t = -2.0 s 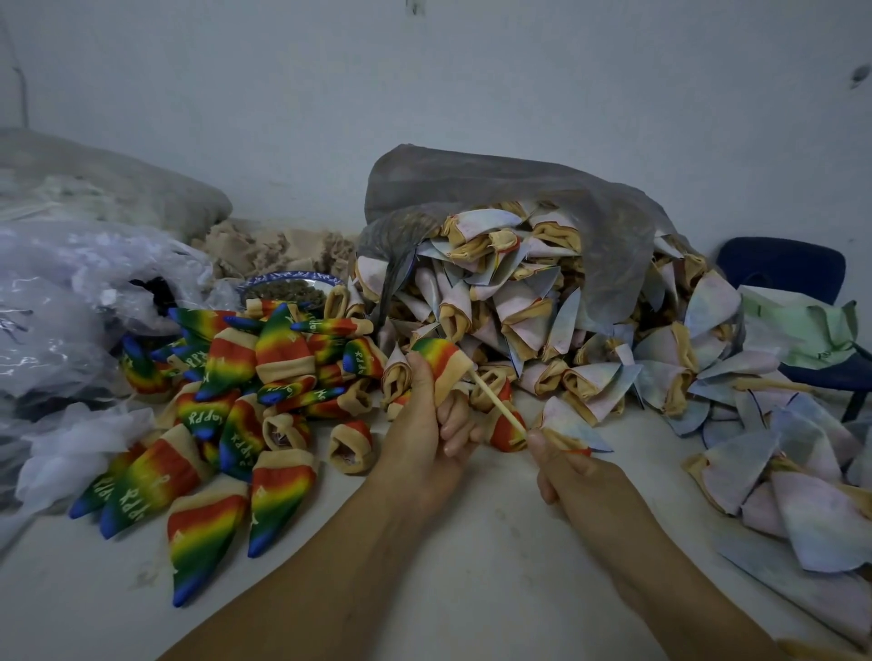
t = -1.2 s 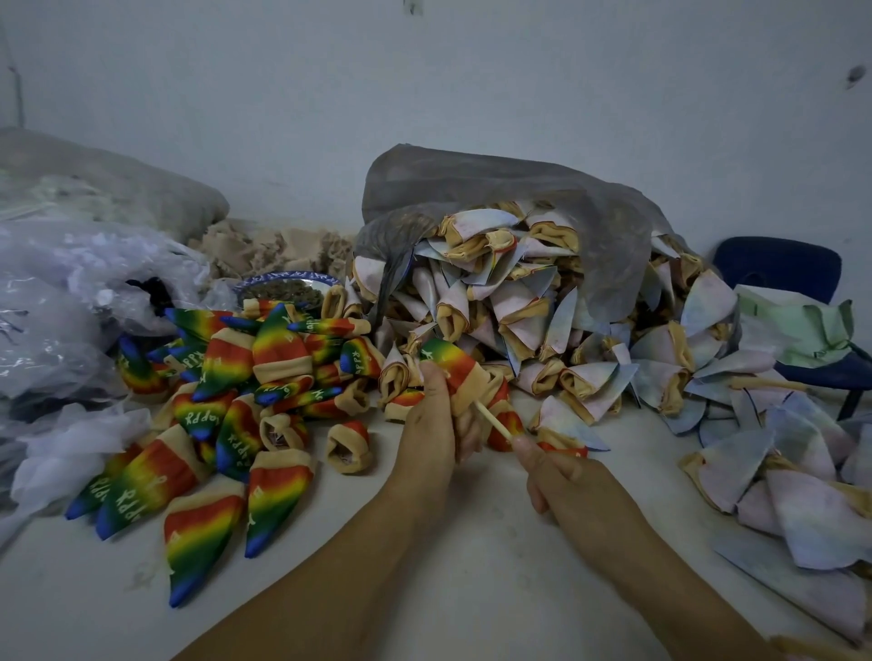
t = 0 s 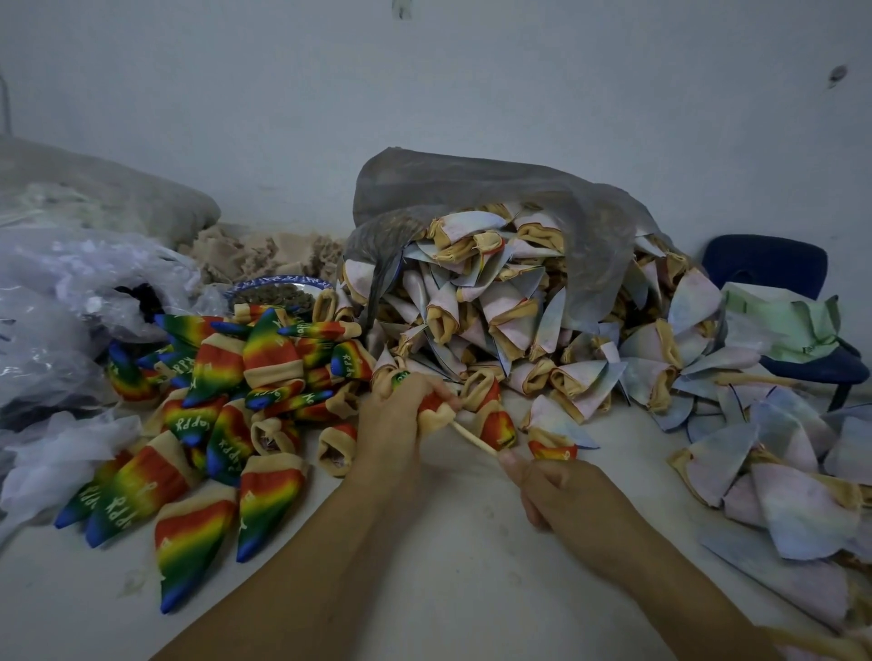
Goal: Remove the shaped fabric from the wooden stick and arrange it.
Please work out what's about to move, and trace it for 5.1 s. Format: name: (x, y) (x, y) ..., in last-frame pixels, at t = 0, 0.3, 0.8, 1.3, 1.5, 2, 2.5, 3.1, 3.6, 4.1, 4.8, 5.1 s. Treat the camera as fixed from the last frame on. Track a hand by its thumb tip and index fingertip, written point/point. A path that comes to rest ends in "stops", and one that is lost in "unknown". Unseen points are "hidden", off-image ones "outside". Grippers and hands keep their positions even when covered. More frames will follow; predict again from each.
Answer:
wooden stick: (476, 440) (487, 426) (505, 417) (510, 412) (506, 411) (512, 419) (506, 418) (506, 425) (525, 417) (515, 408) (511, 385) (505, 385)
rainbow fabric cone: (425, 402) (435, 384) (453, 382) (468, 372) (465, 370) (469, 381) (472, 380) (475, 381) (481, 390) (463, 374) (330, 357) (330, 357)
left hand: (445, 388)/(448, 396) (416, 342)/(432, 353) (444, 371)/(463, 377) (462, 374)/(472, 411) (459, 374)/(460, 409) (460, 377)/(473, 405) (468, 383)/(481, 418) (471, 383)/(484, 420) (482, 389)/(485, 433) (483, 383)/(490, 400) (507, 452)/(513, 397) (510, 449)/(504, 418)
right hand: (506, 449)/(535, 520) (515, 440)/(542, 504) (528, 440)/(554, 485) (522, 424)/(526, 484) (517, 423)/(538, 490) (525, 430)/(550, 485) (519, 423)/(526, 485) (519, 426)/(522, 488) (541, 419)/(555, 476) (546, 427)/(560, 475) (552, 422)/(560, 475) (548, 424)/(550, 474)

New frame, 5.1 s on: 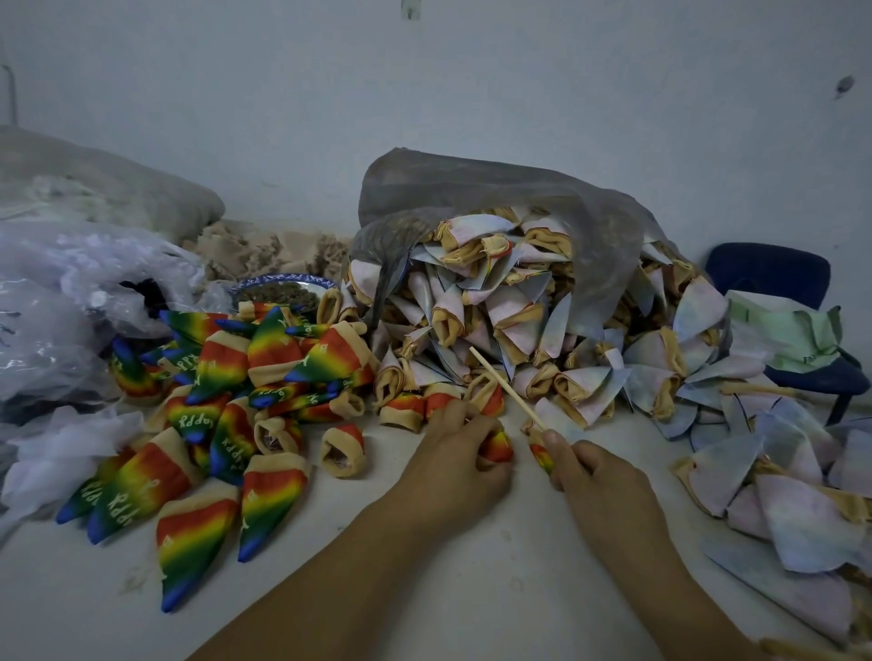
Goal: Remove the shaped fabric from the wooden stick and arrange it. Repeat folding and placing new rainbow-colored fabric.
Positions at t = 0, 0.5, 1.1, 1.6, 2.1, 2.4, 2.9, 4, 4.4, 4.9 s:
wooden stick: (510, 390) (475, 407) (479, 420) (514, 403) (578, 379) (574, 380) (547, 375) (626, 352) (619, 355) (610, 357)
folded rainbow fabric piece: (495, 444) (417, 394) (402, 392) (432, 414) (458, 434) stops
rainbow fabric cone with pale lining: (559, 420) (559, 420) (559, 420) (559, 420) (584, 434) (555, 427) (552, 424) (570, 428) (565, 437) (563, 435)
left hand: (513, 454)/(507, 423) (407, 375)/(435, 365) (411, 375)/(416, 365) (473, 406)/(484, 397) (563, 444)/(578, 425) (532, 427)/(536, 434) (533, 403)/(553, 404) (556, 401)/(568, 410) (540, 405)/(551, 411) (554, 422)/(563, 407)
right hand: (552, 430)/(553, 480) (538, 447)/(532, 486) (532, 443)/(558, 491) (562, 438)/(559, 468) (611, 430)/(595, 457) (611, 429)/(591, 457) (548, 425)/(545, 404) (595, 399)/(572, 413) (594, 409)/(569, 427) (586, 410)/(564, 421)

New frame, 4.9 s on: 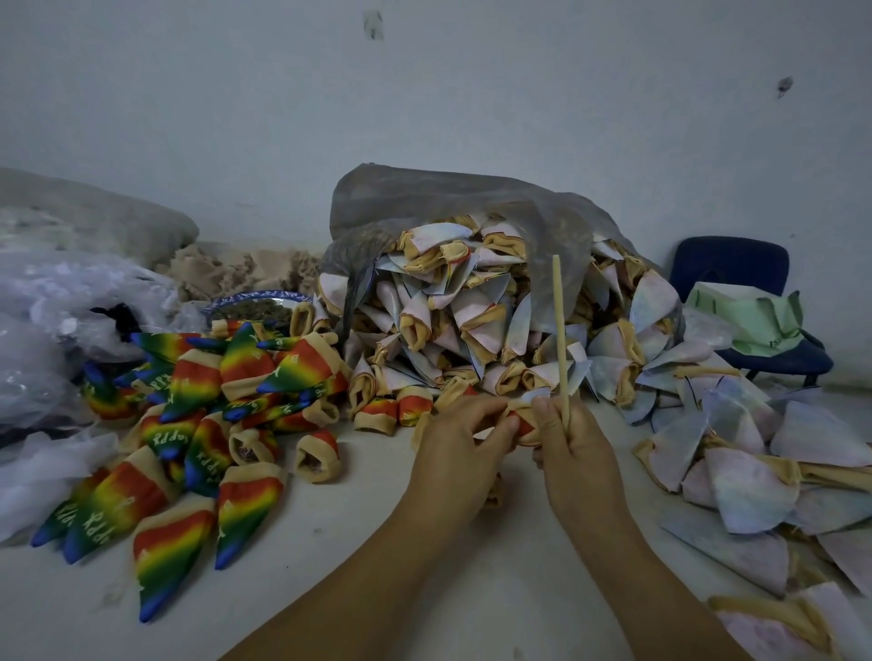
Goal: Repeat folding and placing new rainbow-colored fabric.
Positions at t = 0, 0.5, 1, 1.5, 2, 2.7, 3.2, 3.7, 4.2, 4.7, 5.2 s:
wooden stick: (560, 348) (522, 349) (581, 371) (593, 385) (597, 391) (587, 398) (563, 383) (567, 388) (563, 401) (521, 366) (475, 392)
rainbow fabric cone with pale lining: (519, 423) (499, 409) (515, 412) (522, 417) (537, 433) (524, 424) (499, 409) (485, 407) (501, 424) (465, 413) (476, 441)
left hand: (515, 413)/(523, 398) (475, 396)/(495, 398) (494, 401)/(513, 399) (488, 396)/(508, 406) (507, 401)/(520, 423) (529, 419)/(547, 400) (502, 397)/(518, 392) (476, 374)/(484, 403) (548, 433)/(540, 387) (444, 359)/(500, 410) (456, 384)/(483, 455)
right hand: (541, 398)/(524, 411) (521, 408)/(516, 404) (537, 404)/(514, 393) (550, 391)/(524, 384) (553, 401)/(536, 398) (544, 405)/(518, 411) (519, 410)/(504, 422) (515, 414)/(503, 418) (505, 425)/(493, 446) (488, 425)/(479, 399) (483, 431)/(471, 430)

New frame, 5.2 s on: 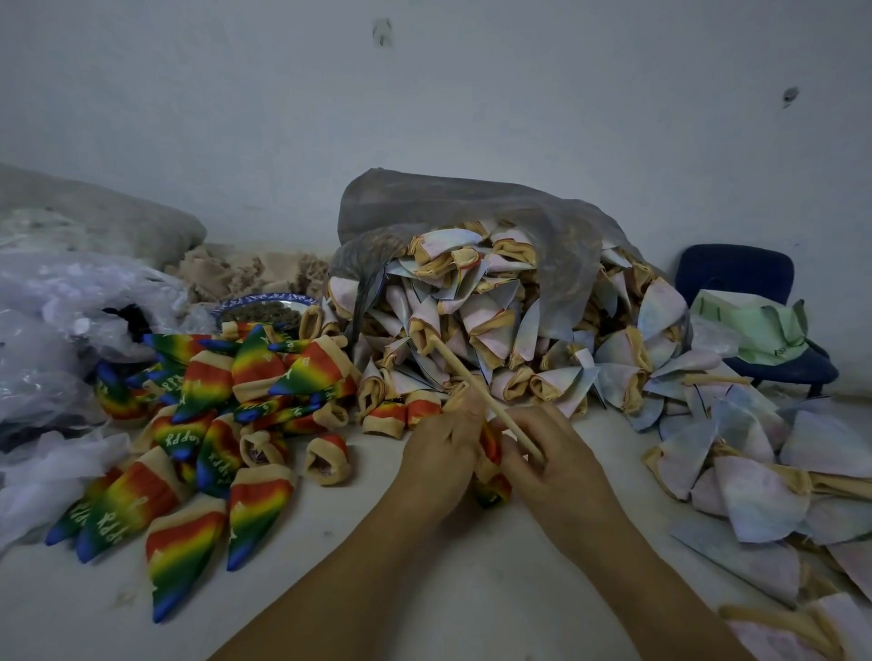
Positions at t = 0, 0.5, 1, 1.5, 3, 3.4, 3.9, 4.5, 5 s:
wooden stick: (486, 398) (504, 381) (551, 375) (574, 364) (543, 368) (546, 364) (531, 369) (471, 394) (466, 424)
rainbow fabric cone with pale lining: (488, 447) (487, 451) (501, 444) (526, 441) (474, 425) (496, 430) (494, 431) (421, 397) (406, 407)
left hand: (469, 390)/(494, 461) (483, 385)/(502, 427) (498, 400)/(525, 406) (520, 432)/(512, 426) (488, 382)/(510, 418) (501, 389)/(536, 413) (492, 388)/(537, 416) (416, 370)/(433, 372) (405, 364)/(418, 375)
right hand: (495, 436)/(483, 436) (499, 440)/(496, 448) (514, 428)/(508, 443) (542, 425)/(539, 436) (498, 430)/(513, 426) (502, 423)/(499, 419) (506, 425)/(507, 428) (519, 433)/(505, 468) (519, 450)/(509, 471)

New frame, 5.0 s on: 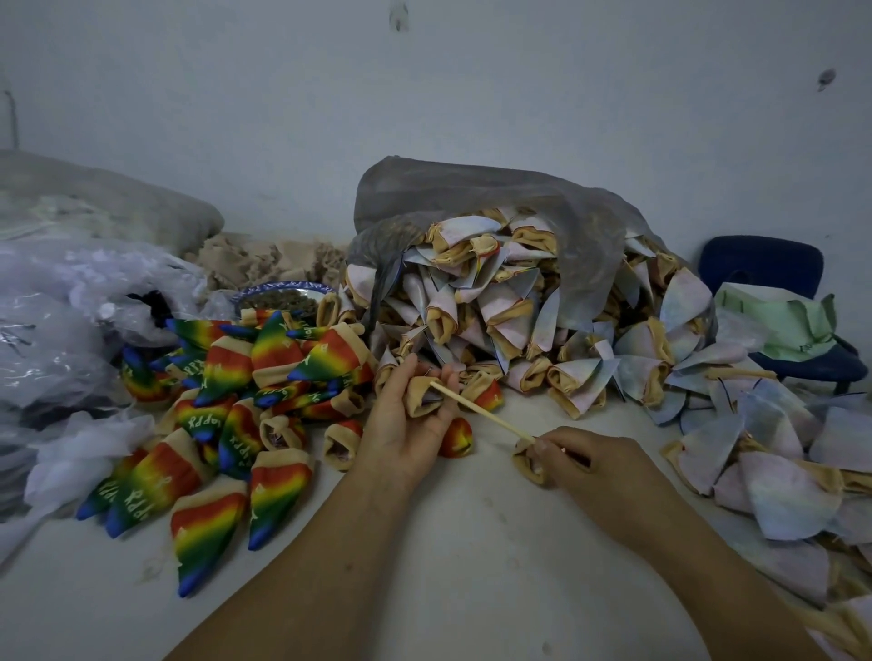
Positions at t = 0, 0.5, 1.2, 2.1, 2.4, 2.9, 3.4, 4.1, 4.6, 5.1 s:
wooden stick: (484, 413) (488, 437) (490, 435) (489, 438) (489, 434) (490, 443) (500, 433) (509, 419) (517, 419) (514, 427)
rainbow fabric cone with pale lining: (422, 395) (436, 413) (437, 399) (444, 395) (439, 402) (444, 398) (456, 397) (465, 392) (480, 387) (466, 403)
left hand: (422, 352)/(435, 364) (449, 365)/(450, 375) (446, 362)/(456, 406) (481, 375)/(479, 424) (474, 376)/(477, 410) (474, 375)/(480, 426) (471, 378)/(513, 395) (462, 377)/(485, 376) (477, 375)/(523, 393) (454, 367)/(487, 377)
right hand: (537, 440)/(527, 461) (525, 455)/(528, 485) (501, 447)/(494, 447) (494, 441)/(489, 466) (518, 444)/(522, 470) (495, 449)/(484, 468) (507, 438)/(502, 464) (522, 431)/(527, 459) (524, 427)/(517, 458) (530, 436)/(526, 458)

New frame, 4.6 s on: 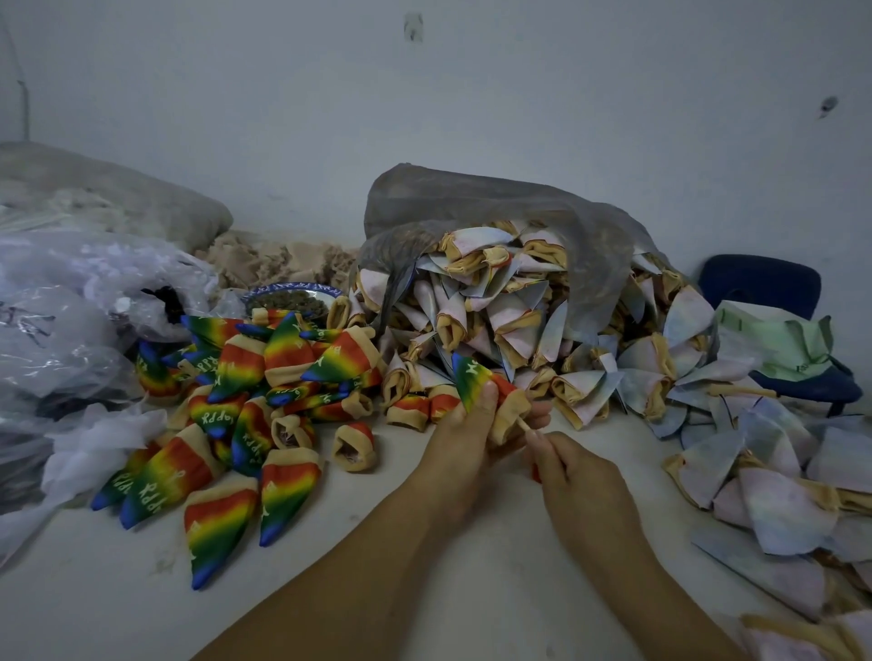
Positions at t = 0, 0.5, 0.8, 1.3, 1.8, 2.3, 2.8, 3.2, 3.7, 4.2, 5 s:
wooden stick: (525, 427) (521, 434) (546, 427) (530, 438) (542, 425) (554, 432) (530, 431) (534, 435) (540, 423) (551, 415) (517, 432)
rainbow fabric cone with pale lining: (489, 394) (475, 409) (494, 418) (494, 412) (490, 411) (501, 423) (487, 411) (485, 415) (490, 398) (502, 385) (469, 392)
left hand: (487, 382)/(531, 401) (465, 374)/(496, 385) (481, 381)/(518, 392) (480, 381)/(528, 406) (501, 395)/(508, 422) (509, 399)/(506, 447) (497, 385)/(514, 446) (502, 397)/(519, 416) (508, 403)/(519, 410) (500, 395)/(507, 405) (471, 380)/(479, 385)
right hand: (532, 435)/(524, 465) (537, 444)/(532, 466) (564, 436)/(551, 438) (549, 439)/(538, 449) (564, 440)/(546, 417) (572, 443)/(557, 432) (546, 437)/(527, 431) (550, 437)/(529, 433) (550, 430)/(535, 437) (558, 425)/(542, 424) (539, 442)/(524, 442)

